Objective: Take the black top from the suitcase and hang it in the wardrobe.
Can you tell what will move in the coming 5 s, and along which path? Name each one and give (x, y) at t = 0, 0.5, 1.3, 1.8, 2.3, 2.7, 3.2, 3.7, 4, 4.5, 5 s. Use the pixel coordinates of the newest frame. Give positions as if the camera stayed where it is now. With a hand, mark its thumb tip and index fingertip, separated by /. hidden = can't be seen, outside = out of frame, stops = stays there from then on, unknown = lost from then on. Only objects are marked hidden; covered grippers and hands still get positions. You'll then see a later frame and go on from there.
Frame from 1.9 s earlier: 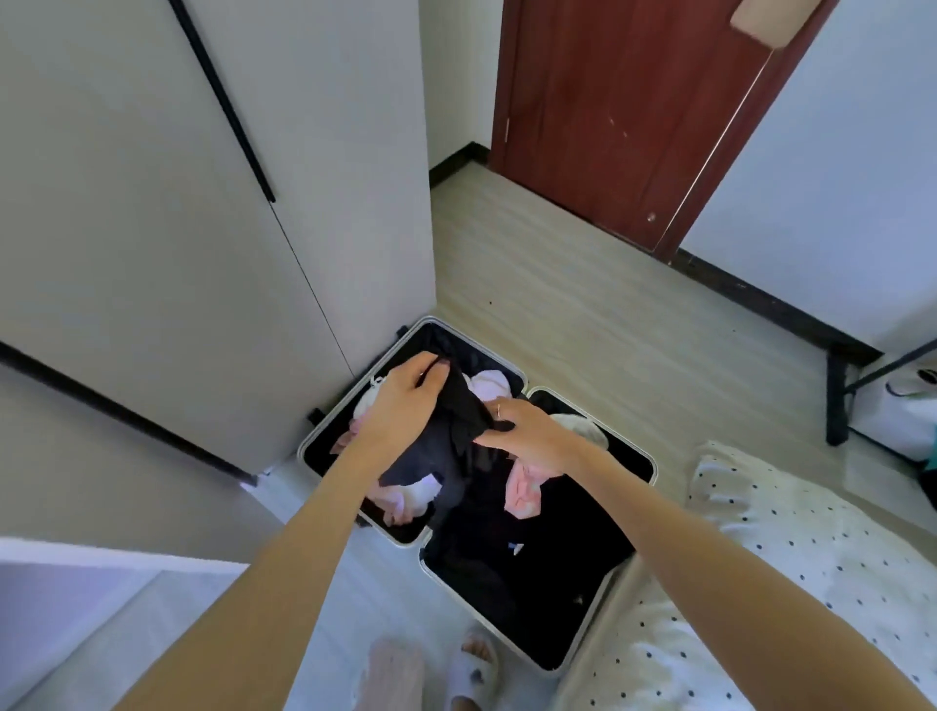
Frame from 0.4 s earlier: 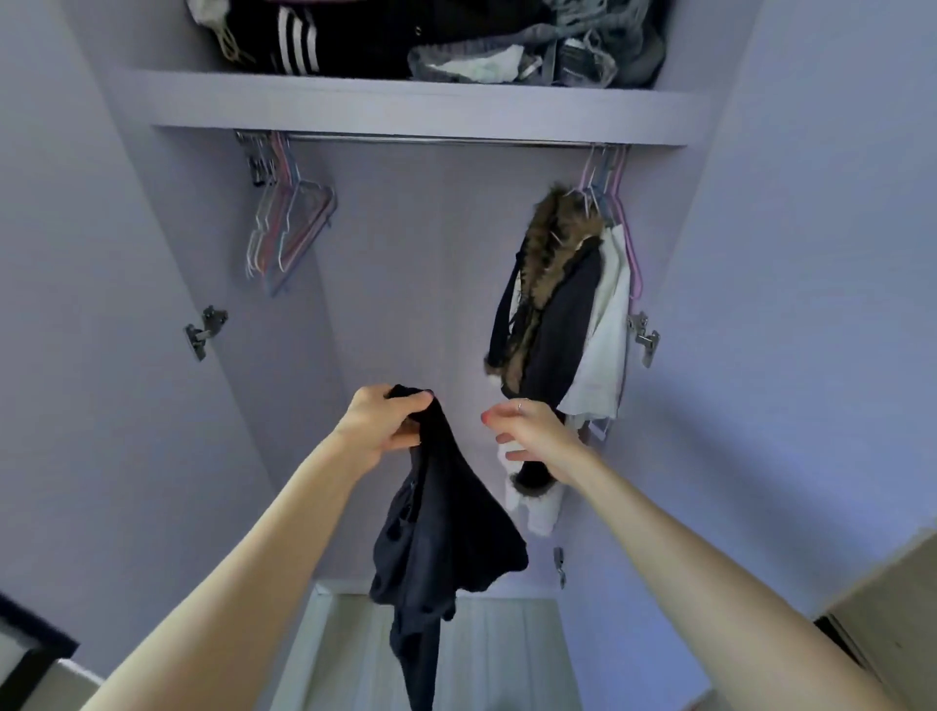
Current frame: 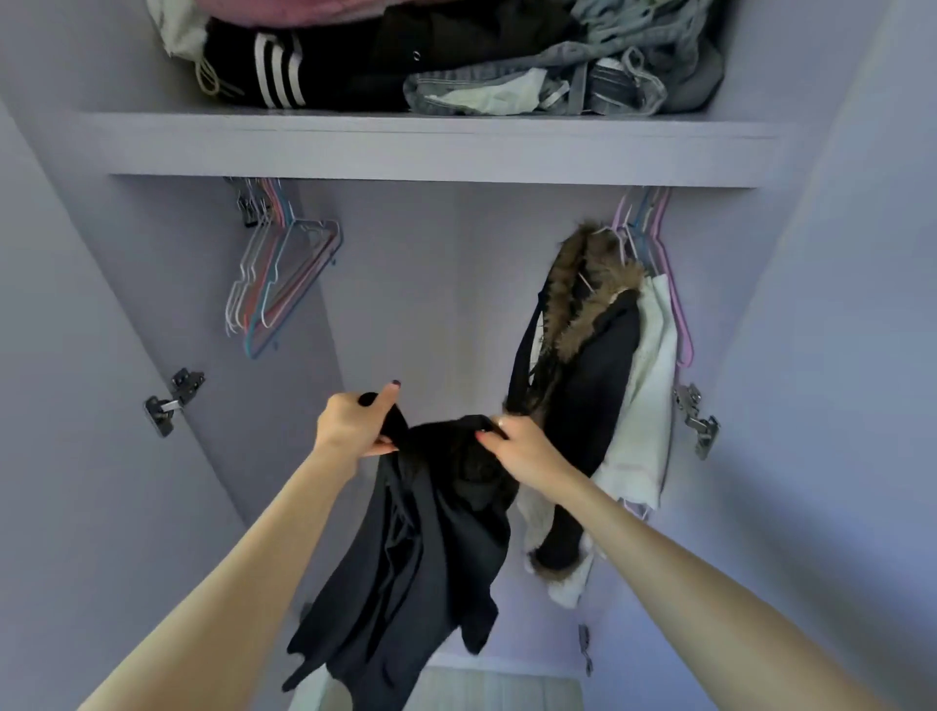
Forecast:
black long-sleeved top: (414, 550) (416, 455) (361, 448) (356, 446) (376, 439) (383, 393) (345, 432) (342, 436) (330, 447) (275, 441) (206, 458)
left hand: (398, 382)/(396, 413) (308, 405)/(307, 420) (272, 370)/(289, 369) (274, 384)/(285, 383) (345, 368)/(349, 361) (354, 321)/(347, 327) (321, 336)/(324, 328) (228, 341)/(236, 332) (243, 375)/(255, 373) (184, 341)/(198, 351) (190, 336)/(200, 346)
right hand: (478, 431)/(476, 447) (498, 343)/(501, 351) (467, 352)/(447, 358) (434, 345)/(417, 350) (388, 327)/(385, 327) (379, 309)/(389, 319) (426, 356)/(440, 365) (409, 356)/(416, 352) (406, 359)/(405, 361) (331, 354)/(324, 352) (261, 282)/(263, 289)

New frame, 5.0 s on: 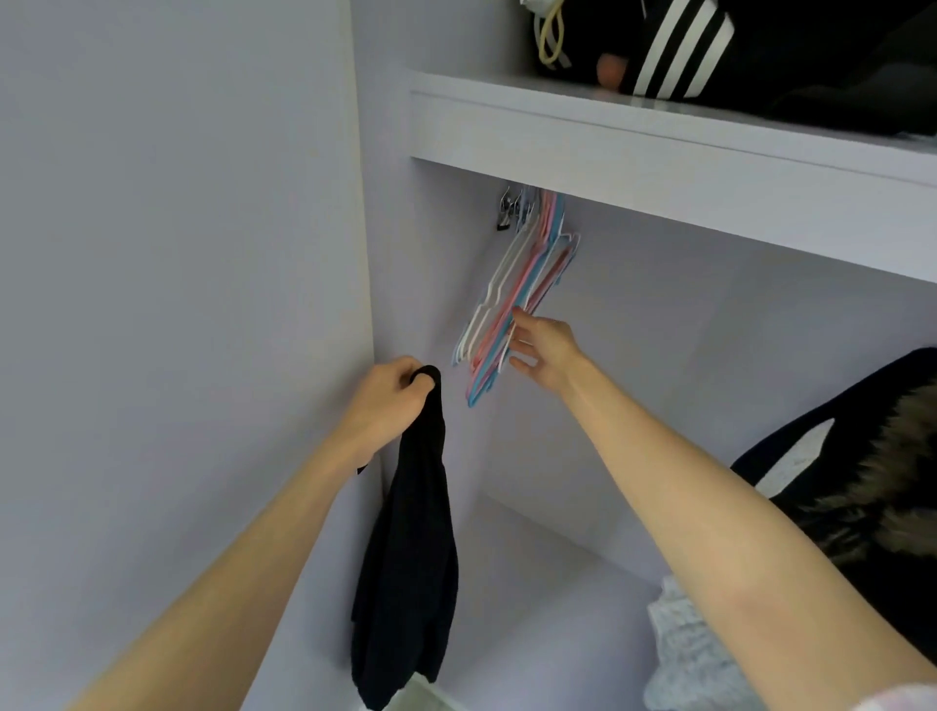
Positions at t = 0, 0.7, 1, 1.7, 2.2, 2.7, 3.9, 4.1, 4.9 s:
black long-sleeved top: (407, 550) (449, 516) (476, 548) (515, 653) (507, 613) (552, 598) (581, 544) (580, 560) (563, 522)
white wire hanger: (534, 301) (593, 297) (630, 363) (671, 491) (661, 556) (660, 546) (671, 555) (666, 519) (645, 395)
left hand: (426, 375)/(432, 391) (445, 378)/(455, 390) (468, 402)/(480, 413) (480, 479)/(504, 477) (489, 455)/(493, 460) (612, 449)/(636, 441) (627, 350)/(631, 362) (572, 357)/(575, 351) (591, 373)/(603, 366)
right hand: (507, 313)/(508, 322) (596, 331)/(583, 305) (625, 362)/(628, 386) (702, 475)/(664, 488) (700, 512)/(726, 569) (675, 477)/(687, 541) (710, 498)/(726, 558) (712, 462)/(710, 521) (585, 529)/(593, 488)

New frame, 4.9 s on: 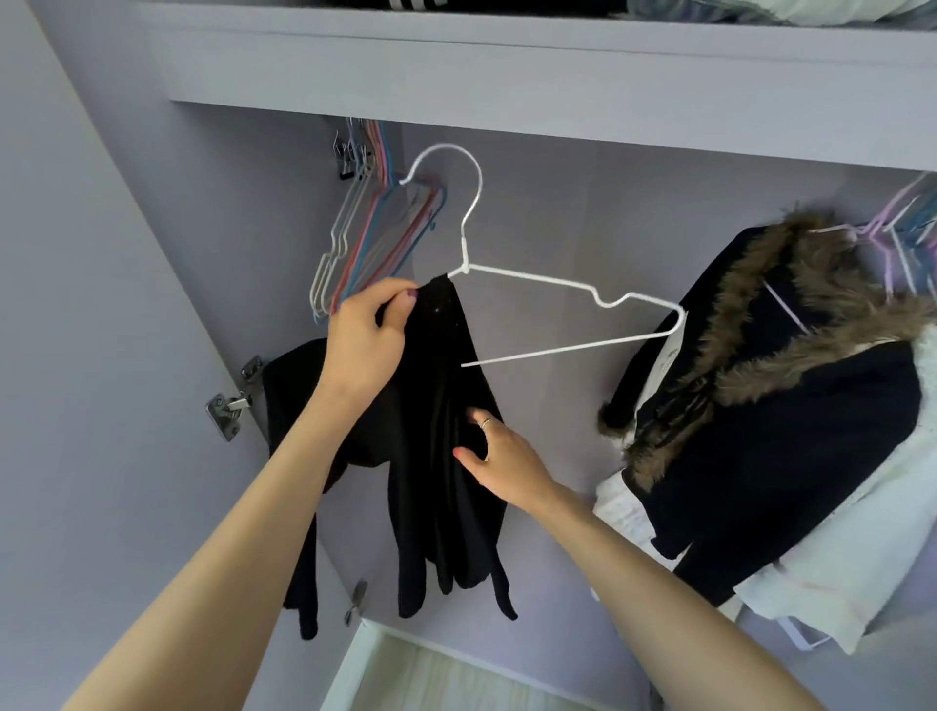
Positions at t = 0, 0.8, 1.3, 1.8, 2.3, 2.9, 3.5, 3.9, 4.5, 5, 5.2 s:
black long-sleeved top: (422, 440) (445, 474) (456, 470) (455, 465) (488, 470) (488, 498) (522, 509) (655, 465) (717, 412) (749, 439) (742, 439)
white wire hanger: (476, 308) (469, 347) (463, 338) (466, 336) (510, 342) (482, 360) (544, 361) (749, 288) (798, 256) (839, 264) (822, 260)
left hand: (404, 292)/(420, 285) (394, 322)/(411, 320) (388, 321)/(403, 322) (392, 312)/(408, 312) (361, 304)/(373, 299) (399, 357)/(419, 366) (465, 343)/(473, 322) (654, 229)/(706, 144) (661, 212)/(723, 90) (649, 227)/(717, 100) (650, 277)/(700, 170)
right hand: (456, 445)/(467, 409) (557, 379)/(558, 372) (560, 356)/(567, 346) (550, 365)/(547, 339) (615, 345)/(642, 375) (641, 339)/(626, 329) (650, 385)/(663, 396) (832, 357)/(848, 351) (843, 314)/(846, 322) (890, 329)/(893, 341) (878, 350)/(886, 344)

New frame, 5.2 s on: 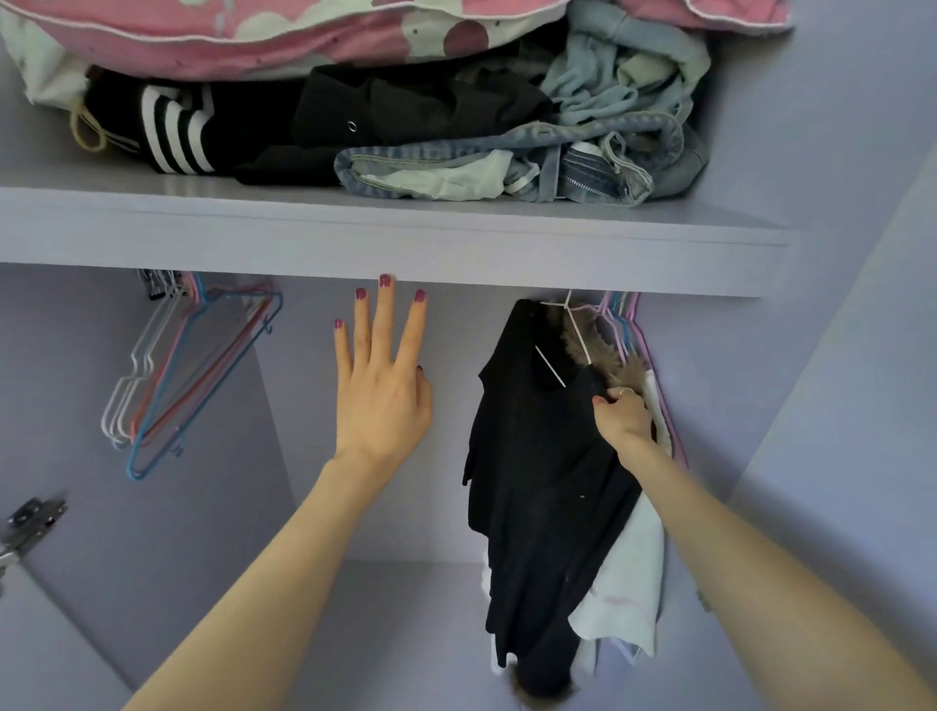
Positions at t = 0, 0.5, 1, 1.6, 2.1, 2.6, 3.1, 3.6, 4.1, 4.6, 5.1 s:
black long-sleeved top: (542, 484) (537, 421) stops
left hand: (403, 371)/(413, 293) (456, 603)/(470, 565) outside outside outside outside outside outside outside unknown
right hand: (598, 398)/(609, 392) (605, 659)/(607, 621) outside unknown

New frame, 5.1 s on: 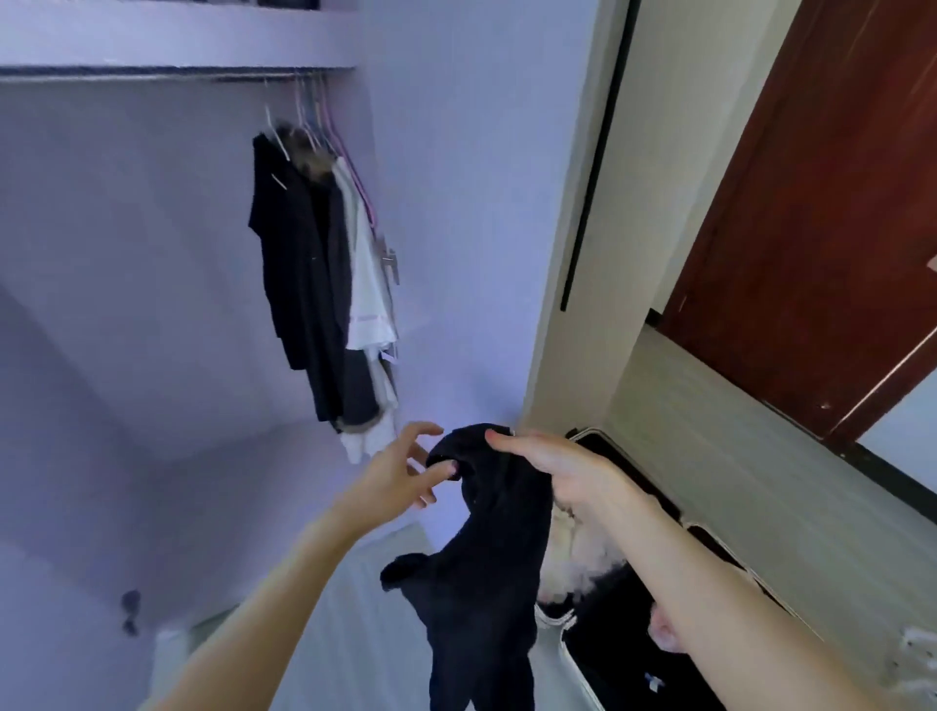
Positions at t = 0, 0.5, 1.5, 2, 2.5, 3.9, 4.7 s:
black top with gathered neckline: (486, 564) (252, 473) (150, 348) (59, 354) outside outside outside
blue plastic hanger: hidden outside outside outside outside (5, 210) (114, 249)
left hand: (453, 461)/(449, 442) (206, 308)/(211, 324) outside outside outside outside outside
right hand: (482, 436)/(472, 456) (253, 361)/(251, 367) (240, 275)/(249, 283) (95, 265)/(126, 276) (3, 293)/(43, 311) (5, 199)/outside (113, 235)/(131, 254)

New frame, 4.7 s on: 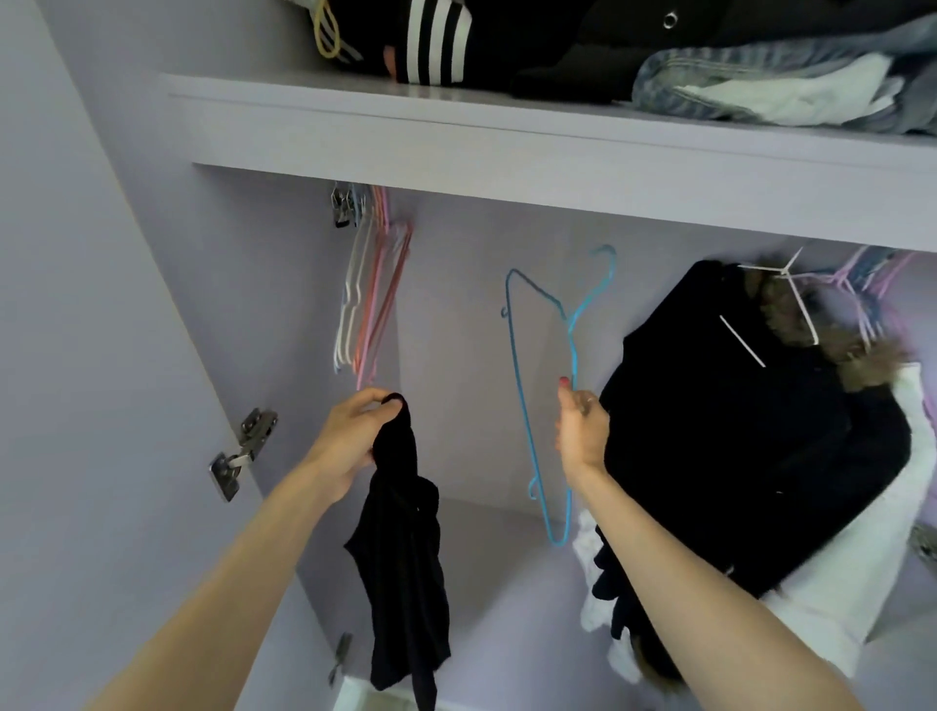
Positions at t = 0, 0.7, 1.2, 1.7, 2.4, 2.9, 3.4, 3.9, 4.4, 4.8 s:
black top with gathered neckline: (401, 557) (446, 570) (420, 530) (399, 553) (452, 530) (444, 525) (461, 553) (495, 549) (489, 527) (487, 533)
blue plastic hanger: (548, 393) (569, 441) (555, 461) (537, 455) (521, 449) (496, 381) (442, 418) (473, 426) (480, 410) (485, 403)
left hand: (401, 404)/(409, 407) (437, 423)/(450, 406) (388, 417)/(387, 383) (400, 417)/(418, 382) (486, 402)/(489, 391) (456, 365)/(466, 348) (401, 407)/(418, 394) (443, 414)/(457, 402) (447, 393)/(464, 383) (454, 383)/(473, 373)
right hand: (556, 379)/(566, 412) (588, 386)/(605, 436) (581, 409)/(569, 447) (567, 390)/(570, 440) (531, 368)/(544, 411) (490, 505)/(485, 477) (598, 493)/(591, 488) (620, 431)/(609, 429) (588, 409)/(573, 372) (591, 404)/(589, 392)

